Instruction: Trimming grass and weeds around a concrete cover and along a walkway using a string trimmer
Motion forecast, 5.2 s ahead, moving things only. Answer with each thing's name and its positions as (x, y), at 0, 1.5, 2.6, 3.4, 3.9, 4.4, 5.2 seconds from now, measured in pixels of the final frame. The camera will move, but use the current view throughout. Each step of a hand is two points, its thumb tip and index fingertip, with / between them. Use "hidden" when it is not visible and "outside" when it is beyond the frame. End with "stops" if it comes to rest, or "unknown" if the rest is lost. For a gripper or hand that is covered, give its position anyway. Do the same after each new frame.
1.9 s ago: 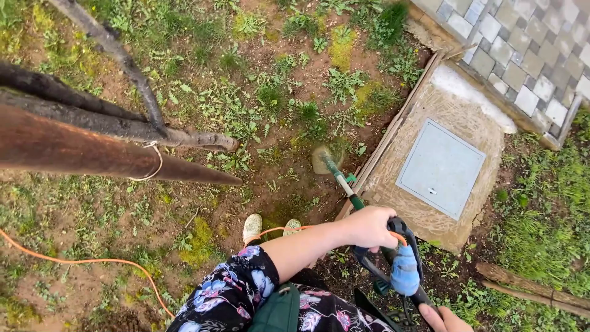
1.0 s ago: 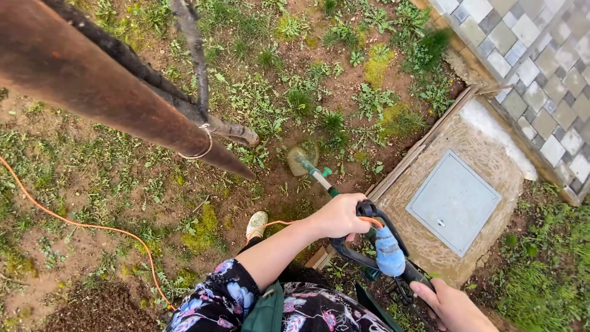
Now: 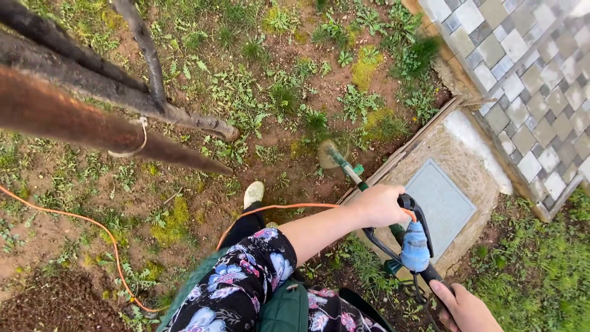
green and black string trimmer: (400, 234) (417, 149) (353, 87) (360, 62) (419, 61) (341, 42) (276, 14)
orange extension cord: (112, 238) (115, 197) (101, 178) (128, 177) (186, 253) (144, 275) (114, 269)
left hand: (405, 216)/(394, 209) (387, 115)/(381, 96) (307, 58)/(311, 49) (314, 45)/(315, 36) (387, 44)/(384, 39) (299, 36)/(299, 27) (232, 27)/(229, 21)
right hand: (432, 282)/(446, 307) (450, 168)/(492, 200) (383, 97)/(419, 121) (396, 61)/(431, 82) (459, 70)/(504, 77) (379, 41)/(423, 36) (309, 2)/outside

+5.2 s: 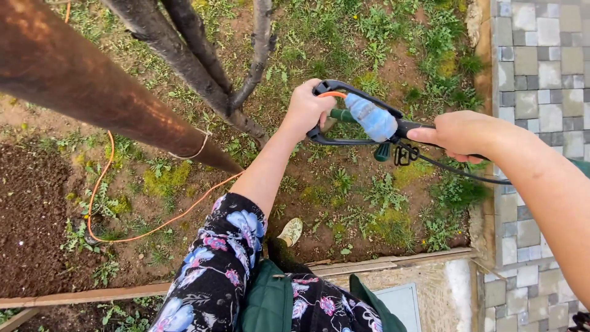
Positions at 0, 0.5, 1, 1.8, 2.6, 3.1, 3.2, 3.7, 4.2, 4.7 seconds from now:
green and black string trimmer: (372, 123) (379, 114) (344, 116) (350, 173) (361, 208) (428, 265) (439, 283) outside outside outside
orange extension cord: (94, 236) (103, 228) (85, 238) (64, 243) (95, 185) (160, 189) (173, 198) (214, 222) (231, 240) (225, 248)
left hand: (331, 104)/(332, 99) (340, 92)/(342, 86) (301, 100)/(304, 92) (310, 146)/(312, 141) (330, 172)/(333, 167) (412, 221)/(416, 197) (428, 237)/(433, 227) (475, 310)/(477, 308) (470, 300)/(472, 296) (459, 314)/(459, 309)
right hand: (405, 133)/(458, 159) (410, 128)/(459, 156) (377, 124)/(429, 146) (386, 191)/(412, 193) (391, 237)/(413, 253) (446, 298)/outside (457, 316)/outside outside outside outside

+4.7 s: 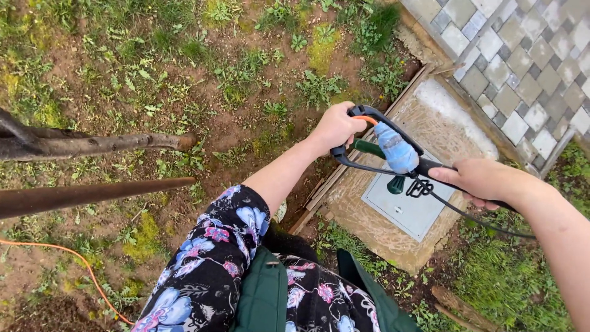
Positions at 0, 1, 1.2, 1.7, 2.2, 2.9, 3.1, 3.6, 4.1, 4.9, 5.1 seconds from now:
green and black string trimmer: (394, 155) (281, 160) (270, 138) (324, 75) (403, 50) outside outside (382, 16) (398, 68) outside outside
orange extension cord: (83, 258) outside outside (41, 232) (79, 189) outside outside outside (374, 35) (188, 38) (166, 38)
left hand: (363, 126)/(363, 121) (241, 130)/(242, 124) (227, 110)/(235, 101) (279, 53)/(281, 45) (371, 26)/(372, 22) outside outside outside (370, 39)/(374, 40) outside outside
right hand: (427, 172)/(472, 197) (314, 177)/(356, 198) (302, 152)/(346, 176) (365, 84)/(399, 99) (440, 64)/(490, 78) (407, 5)/(457, 20) outside/(425, 15) (415, 36)/(461, 47) (432, 86)/(469, 103) outside outside

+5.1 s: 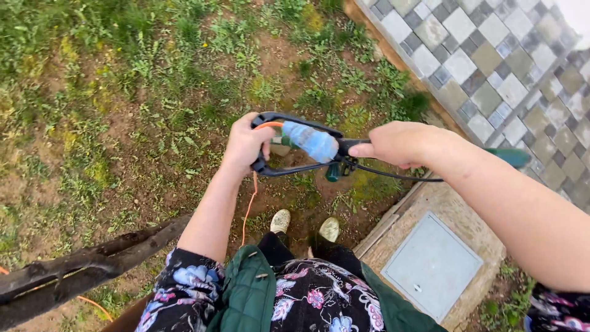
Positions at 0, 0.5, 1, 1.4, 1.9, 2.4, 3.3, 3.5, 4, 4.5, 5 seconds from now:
green and black string trimmer: (318, 148) (291, 136) (416, 118) (521, 144) (585, 174) outside (561, 68) (576, 86) (578, 155) (581, 149) outside
orange extension cord: (250, 205) (254, 220) (345, 166) (483, 113) (571, 136) (585, 90) (478, 52) (502, 57) outside outside outside
left hand: (270, 135)/(273, 126) (240, 140)/(236, 133) (372, 108)/(369, 102) (481, 121)/(481, 116) (568, 142)/(567, 140) (579, 93)/(578, 94) (547, 33)/(546, 34) (570, 50)/(567, 53) outside outside outside
right hand: (352, 149)/(382, 155) (317, 130)/(362, 133) (453, 116)/(489, 128) (563, 158)/outside outside outside (589, 90)/outside outside (583, 189)/(576, 210) (575, 177)/(559, 187) (573, 136)/(556, 129)

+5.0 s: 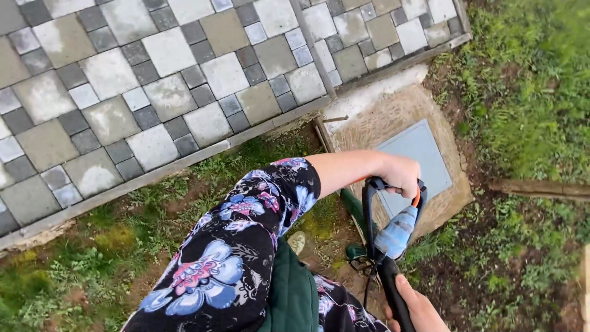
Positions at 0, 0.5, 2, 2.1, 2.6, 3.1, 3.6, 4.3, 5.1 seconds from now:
green and black string trimmer: (385, 236) (366, 208) (350, 247) (340, 245) (270, 273) (239, 296) (335, 270) (319, 303) outside
orange extension cord: (417, 196) (304, 169) (348, 202) (334, 199) (187, 299) (154, 327) (315, 231) (280, 294) outside
left hand: (402, 192)/(397, 195) (373, 161)/(374, 157) (337, 208)/(335, 204) (322, 207)/(321, 199) (232, 244)/(225, 234) (192, 275)/(183, 265) (308, 239)/(301, 231) (278, 310)/(276, 289) outside
right hand: (398, 273)/(385, 299) (384, 246)/(382, 273) (383, 266)/(393, 297) (373, 265)/(380, 285) (315, 285)/(331, 300) (291, 305)/(306, 320) (377, 288)/(392, 306) (365, 295)/(383, 300) outside

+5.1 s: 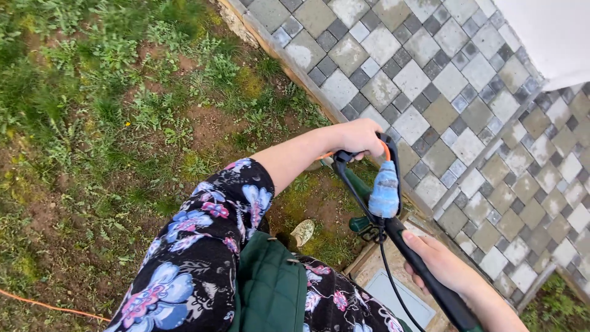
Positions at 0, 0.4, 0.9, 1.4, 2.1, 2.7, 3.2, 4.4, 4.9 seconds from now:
green and black string trimmer: (378, 197) (393, 210) (369, 165) (320, 121) (281, 154) (338, 231) (309, 274) (310, 270) (199, 303)
orange extension cord: (55, 308) (54, 281) (29, 266) outside outside outside outside outside outside
left hand: (373, 154)/(377, 151) (399, 166)/(403, 164) (379, 116)/(383, 119) (323, 68)/(321, 68) (245, 117)/(254, 113) (302, 208)/(304, 200) (269, 258)/(270, 247) (266, 256)/(271, 212) (140, 303)/(140, 296)
right hand: (403, 232)/(410, 257) (412, 248)/(408, 267) (384, 201)/(377, 230) (340, 158)/(335, 197) (324, 173)/(346, 203) (387, 242)/(409, 263) (358, 290)/(377, 305) (355, 282)/(377, 301) (255, 299)/(279, 303)

